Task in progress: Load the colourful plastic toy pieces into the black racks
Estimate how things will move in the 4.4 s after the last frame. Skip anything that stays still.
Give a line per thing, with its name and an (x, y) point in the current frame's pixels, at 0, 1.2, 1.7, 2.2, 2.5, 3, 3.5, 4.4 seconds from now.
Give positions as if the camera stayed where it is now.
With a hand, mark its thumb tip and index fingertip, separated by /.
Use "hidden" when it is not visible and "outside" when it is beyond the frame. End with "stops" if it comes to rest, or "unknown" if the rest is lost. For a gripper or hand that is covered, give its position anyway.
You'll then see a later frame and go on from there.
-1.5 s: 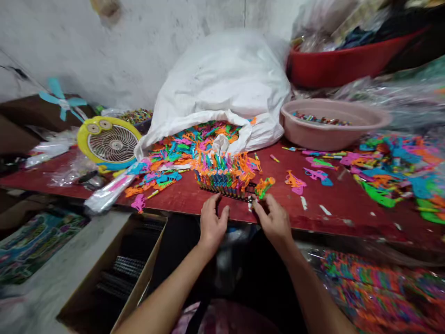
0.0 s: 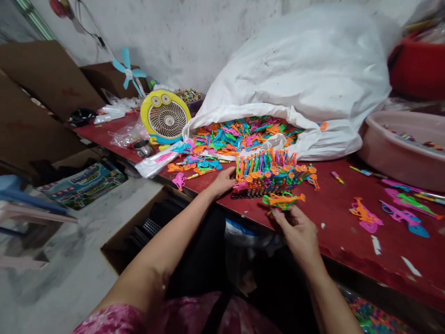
black rack loaded with colourful toy pieces: (268, 176) (266, 174) (262, 172) (258, 175) (257, 174) (258, 176) (259, 170) (271, 169)
green and orange plastic toy piece: (282, 200) (259, 195) (254, 198) (263, 200) (265, 199) (254, 195) (248, 190) (245, 174)
left hand: (245, 184)/(248, 170) (234, 188)/(238, 178) (236, 195)/(236, 182) (236, 200)/(236, 196) (236, 201)/(236, 197) (236, 201)/(235, 198) (245, 196)/(243, 188) (243, 180)/(240, 177)
right hand: (272, 211)/(273, 206) (248, 198)/(253, 195) (249, 207)/(248, 198) (252, 204)/(257, 200) (253, 203)/(259, 211) (248, 200)/(255, 205) (246, 198)/(248, 200) unknown

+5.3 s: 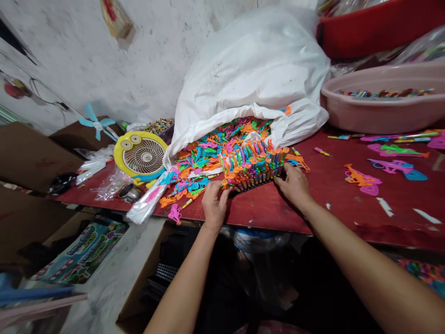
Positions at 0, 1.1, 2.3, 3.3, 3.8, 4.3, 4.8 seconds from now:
black rack loaded with colourful toy pieces: (253, 168) (252, 164) (246, 177) (264, 178) (273, 182) (273, 184) (264, 185)
green and orange plastic toy piece: (233, 182) (231, 185) (267, 187) (297, 192) (306, 203) (299, 219) (280, 220)
left hand: (230, 188)/(228, 186) (228, 193)/(224, 181) (251, 223)/(252, 213) (265, 224)/(272, 223) (277, 230)/(280, 227) (273, 232)/(274, 231) (279, 240)/(269, 223)
right hand: (277, 177)/(279, 175) (236, 189)/(238, 190) (254, 199)/(259, 196) (281, 207)/(285, 199) (289, 216)/(308, 231) (284, 223)/(288, 228) (279, 220)/(277, 215)

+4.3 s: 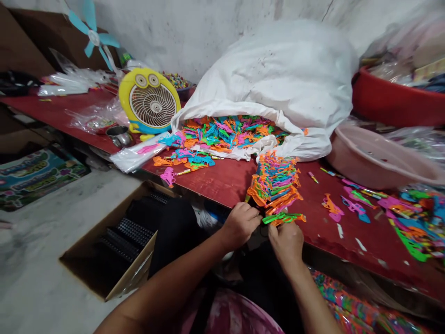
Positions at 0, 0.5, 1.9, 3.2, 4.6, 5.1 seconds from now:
black rack loaded with colourful toy pieces: (275, 186) (269, 183) (261, 168) (271, 163) stops
green and orange plastic toy piece: (284, 219) (274, 215) (243, 177) hidden (241, 169) (239, 172)
left hand: (261, 222)/(259, 222) (272, 228)/(268, 213) (247, 183)/(236, 168) (246, 174)/(251, 163) (245, 180)/(243, 183) (247, 183)/(245, 182)
right hand: (271, 219)/(269, 223) (268, 215)/(266, 211) (276, 178)/(277, 176) (251, 168)/(249, 160) (253, 172)/(249, 156) (252, 169)/(247, 161)

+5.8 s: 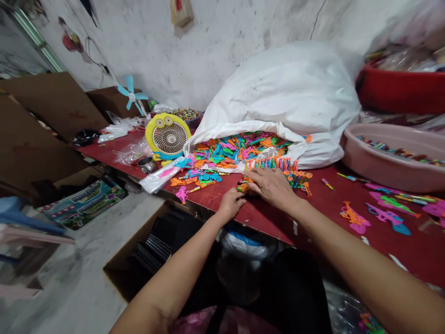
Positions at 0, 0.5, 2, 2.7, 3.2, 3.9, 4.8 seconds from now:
black rack loaded with colourful toy pieces: (273, 177) (275, 176) (270, 174) (273, 176) (273, 177) (266, 182) (279, 188)
green and orange plastic toy piece: (243, 186) (244, 183) hidden hidden (246, 181) (270, 198) (297, 204)
left hand: (244, 201)/(247, 195) (252, 195)/(248, 190) (256, 175)/(260, 171) (257, 177)/(259, 167) (239, 195)/(244, 191) (253, 225)/(254, 210) (288, 244)/(281, 222)
right hand: (249, 184)/(245, 175) (254, 180)/(247, 172) (296, 185)/(288, 168) (296, 189)/(295, 167) (282, 207)/(294, 193) unknown

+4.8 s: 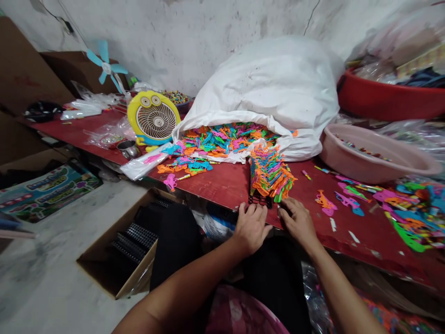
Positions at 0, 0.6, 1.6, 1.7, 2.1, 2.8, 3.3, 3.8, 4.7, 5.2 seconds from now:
black rack loaded with colourful toy pieces: (268, 176) (255, 177) (269, 175) (269, 174) (269, 176) (267, 167) (269, 170) (270, 175) (272, 178) (274, 178)
green and orange plastic toy piece: (283, 191) (253, 191) hidden hidden (264, 194) (271, 174) (282, 175) (283, 182) (285, 189) (286, 192)
left hand: (273, 226)/(268, 207) (246, 205)/(235, 198) (250, 202)/(246, 188) (253, 203)/(248, 190) (255, 205)/(249, 191) (251, 190)/(245, 176) (260, 193)/(251, 187) (264, 198)/(264, 196) stops
right hand: (280, 208)/(276, 201) (264, 206)/(259, 198) (269, 190)/(274, 182) (271, 192)/(276, 184) (267, 199)/(268, 195) (268, 184)/(269, 183) (275, 188)/(277, 188) (279, 193)/(281, 200) (279, 199)/(279, 201) (275, 199)/(276, 204)

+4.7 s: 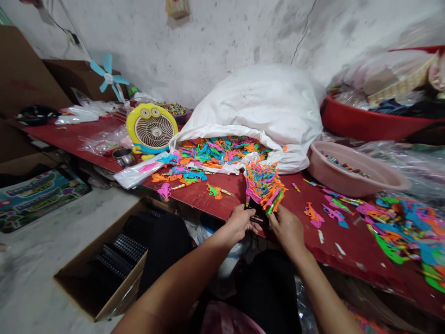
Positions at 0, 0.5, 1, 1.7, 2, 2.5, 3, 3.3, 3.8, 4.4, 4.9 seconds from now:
black rack loaded with colourful toy pieces: (263, 190) (264, 190) (269, 193) (268, 193) (268, 190) (254, 185) stops
green and orange plastic toy piece: (216, 191) (216, 191) (216, 191) (216, 191) (216, 191) (216, 191) (216, 191) (220, 194) (232, 207) (264, 213) (302, 220)
left hand: (257, 211)/(257, 210) (254, 210)/(255, 209) (251, 220)/(252, 218) (253, 223)/(256, 213) (254, 227)/(259, 216) (267, 222)/(265, 213) (228, 201)/(232, 196) (223, 199)/(222, 189) (233, 218)/(237, 211) (252, 227)/(244, 227) (242, 199)/(241, 195)
right hand: (269, 211)/(270, 213) (266, 211)/(267, 215) (276, 212)/(278, 207) (286, 216)/(283, 213) (278, 218)/(274, 219) (273, 205)/(267, 199) (285, 206)/(279, 200) (287, 206)/(282, 200) (264, 221)/(258, 210) (252, 227)/(248, 225) (286, 229)/(283, 228)

